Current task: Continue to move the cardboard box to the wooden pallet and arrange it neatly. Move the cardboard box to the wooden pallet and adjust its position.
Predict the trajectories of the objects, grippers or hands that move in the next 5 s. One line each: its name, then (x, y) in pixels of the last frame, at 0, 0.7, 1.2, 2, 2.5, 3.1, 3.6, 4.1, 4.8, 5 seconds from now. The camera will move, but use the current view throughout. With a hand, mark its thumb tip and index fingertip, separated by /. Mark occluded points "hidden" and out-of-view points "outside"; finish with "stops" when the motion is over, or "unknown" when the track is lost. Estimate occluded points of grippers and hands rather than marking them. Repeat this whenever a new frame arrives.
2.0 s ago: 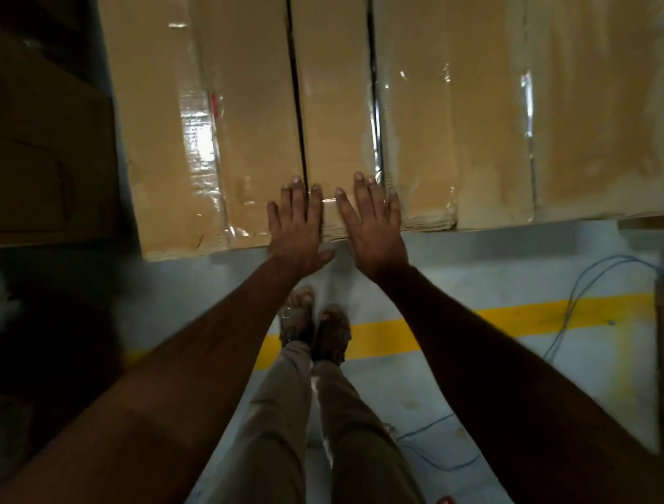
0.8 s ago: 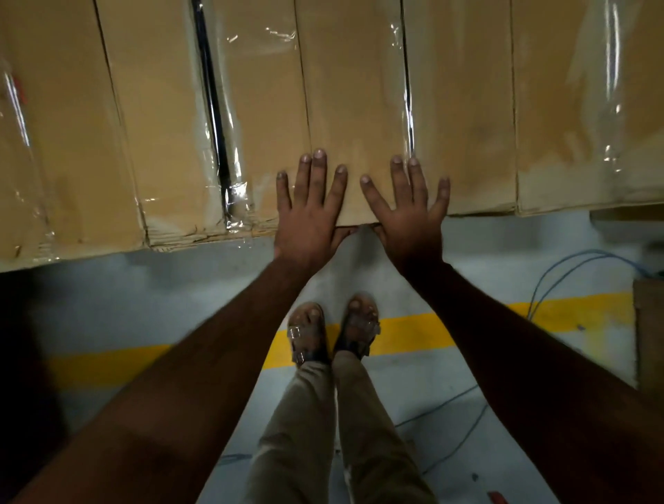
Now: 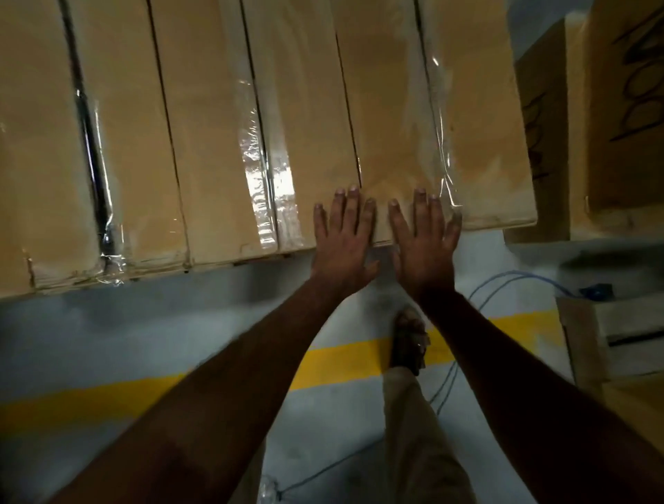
left hand: (377, 262)/(366, 201) (383, 242)/(370, 191) (383, 242)/(374, 192) unknown
right hand: (396, 247)/(399, 200) (419, 232)/(408, 196) (412, 239)/(403, 196) unknown

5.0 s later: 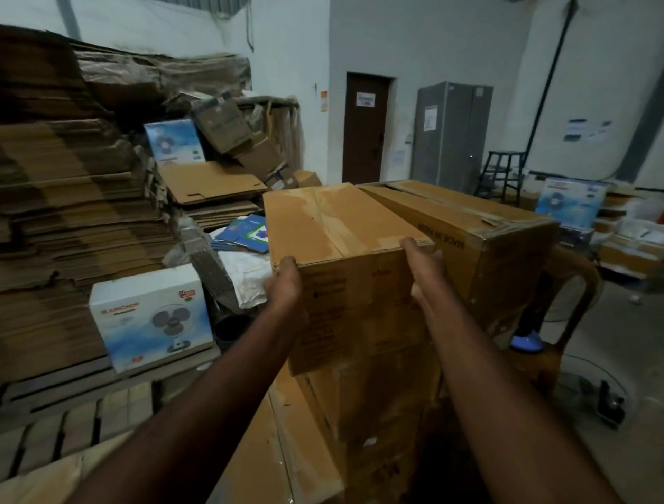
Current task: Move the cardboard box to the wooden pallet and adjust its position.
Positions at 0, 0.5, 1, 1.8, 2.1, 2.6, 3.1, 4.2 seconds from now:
boAt cardboard box with yellowish tape: (348, 260) (242, 244) (84, 274) (83, 351) (87, 370) (89, 395) (94, 397) (94, 395)
left hand: (295, 253)/(298, 268) (145, 263)/(148, 276) outside (12, 390)/(6, 386) (25, 413)/(17, 409) (38, 455)/(35, 448) (41, 468)/(29, 468) (47, 463)/(27, 469)
right hand: (401, 237)/(437, 249) (284, 232)/(309, 230) (100, 276)/(120, 274) (109, 367)/(120, 364) (109, 381)/(125, 379) (123, 420)/(126, 419) (125, 429)/(128, 429) (124, 430)/(129, 429)

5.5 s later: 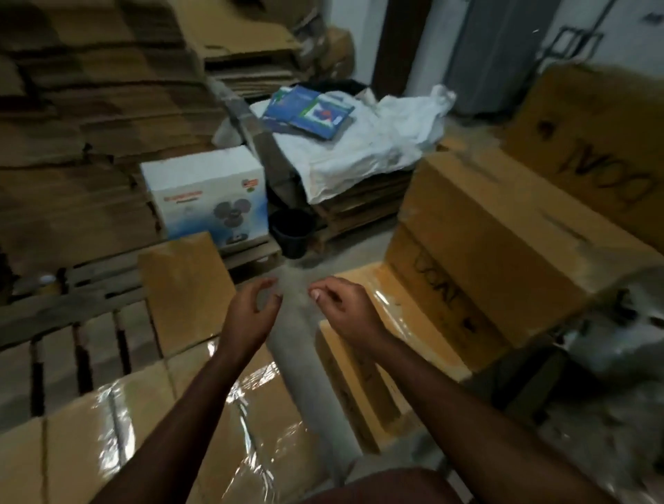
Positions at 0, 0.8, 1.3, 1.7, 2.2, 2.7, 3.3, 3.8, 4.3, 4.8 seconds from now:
cardboard box with torn top surface: (514, 239) (514, 239) (520, 227) (482, 227) (479, 228) (455, 221) (251, 208) (93, 276) (68, 282) (78, 294)
left hand: (282, 291)/(277, 283) (602, 265)/(596, 254) (585, 297)/(589, 260) (512, 268)/(505, 242) (507, 252)/(484, 251) (477, 228)/(450, 230) (155, 274)/(139, 277) outside outside outside
right hand: (318, 291)/(311, 290) (631, 273)/(624, 267) (615, 278)/(597, 273) (583, 262)/(582, 253) (597, 249)/(610, 252) (585, 242)/(590, 249) (308, 256)/(321, 258) (137, 312)/(151, 309) (118, 309)/(130, 307) (122, 302)/(129, 306)

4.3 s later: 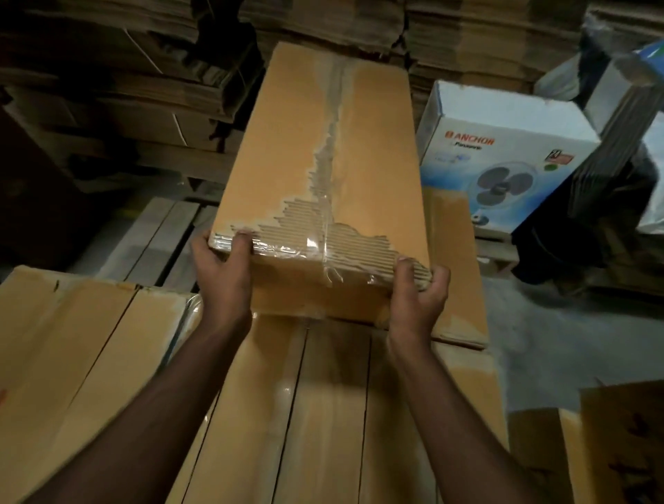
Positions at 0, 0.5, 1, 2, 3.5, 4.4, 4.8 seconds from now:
cardboard box with torn top surface: (327, 182) (318, 203) (323, 230) (324, 236) (331, 249) stops
left hand: (245, 230)/(224, 224) (259, 218)/(245, 214) (266, 252)/(257, 246) (305, 306)/(296, 284) unknown
right hand: (405, 259)/(417, 264) (381, 241)/(388, 251) (370, 279)/(376, 284) (342, 320)/(362, 302) unknown

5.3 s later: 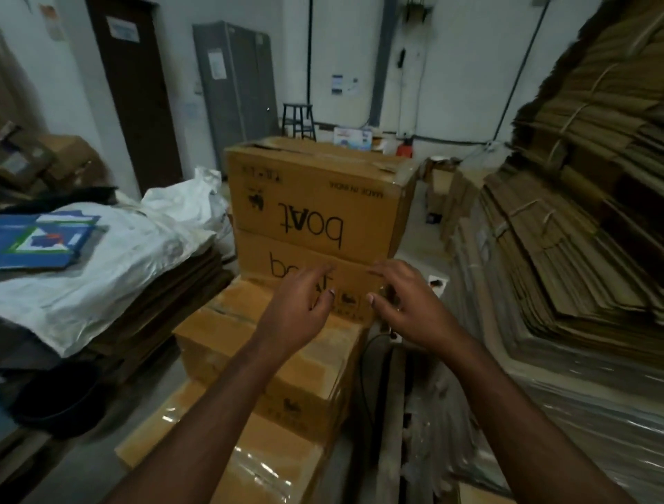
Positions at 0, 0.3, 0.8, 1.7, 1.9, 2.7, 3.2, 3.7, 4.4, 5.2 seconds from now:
boAt cardboard box with upside-down logo and clear tape: (316, 197) (316, 197) (332, 188) (328, 200) (326, 197) (64, 274) hidden hidden hidden hidden
left hand: (333, 285)/(333, 260) (365, 234)/(363, 215) (391, 201)/(389, 176) (374, 202)/(335, 185) (372, 184)/(327, 204) outside unknown
right hand: (367, 293)/(367, 267) (376, 232)/(384, 199) (393, 187)/(401, 172) (392, 163)/(407, 160) (387, 160)/(402, 157) (115, 212)/(142, 191) unknown

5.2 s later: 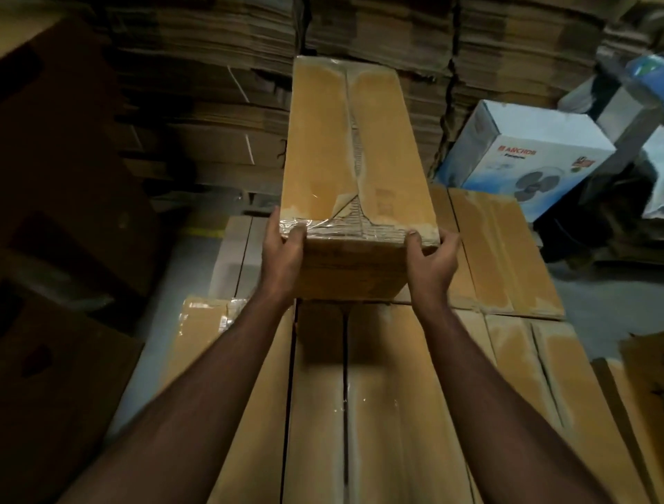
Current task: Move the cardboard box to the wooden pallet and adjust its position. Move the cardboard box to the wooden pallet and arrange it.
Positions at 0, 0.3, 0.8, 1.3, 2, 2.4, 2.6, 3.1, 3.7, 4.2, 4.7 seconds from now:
boAt cardboard box with upside-down logo and clear tape: (355, 177) (347, 185) (349, 215) (340, 227) (337, 233) (333, 231) (333, 231) (333, 231) (333, 231) (333, 231) hidden
left hand: (304, 223)/(285, 204) (307, 230)/(293, 214) (321, 259)/(312, 244) (321, 278)/(305, 273) (336, 306)/(329, 288) (360, 304)/(349, 271) (387, 313)/(370, 274) (562, 462)/(543, 371) unknown
right hand: (414, 232)/(432, 231) (390, 240)/(403, 241) (387, 267)/(400, 266) (376, 282)/(391, 281) (360, 312)/(368, 294) (384, 318)/(394, 287) (438, 327)/(436, 298) outside/(646, 420) unknown

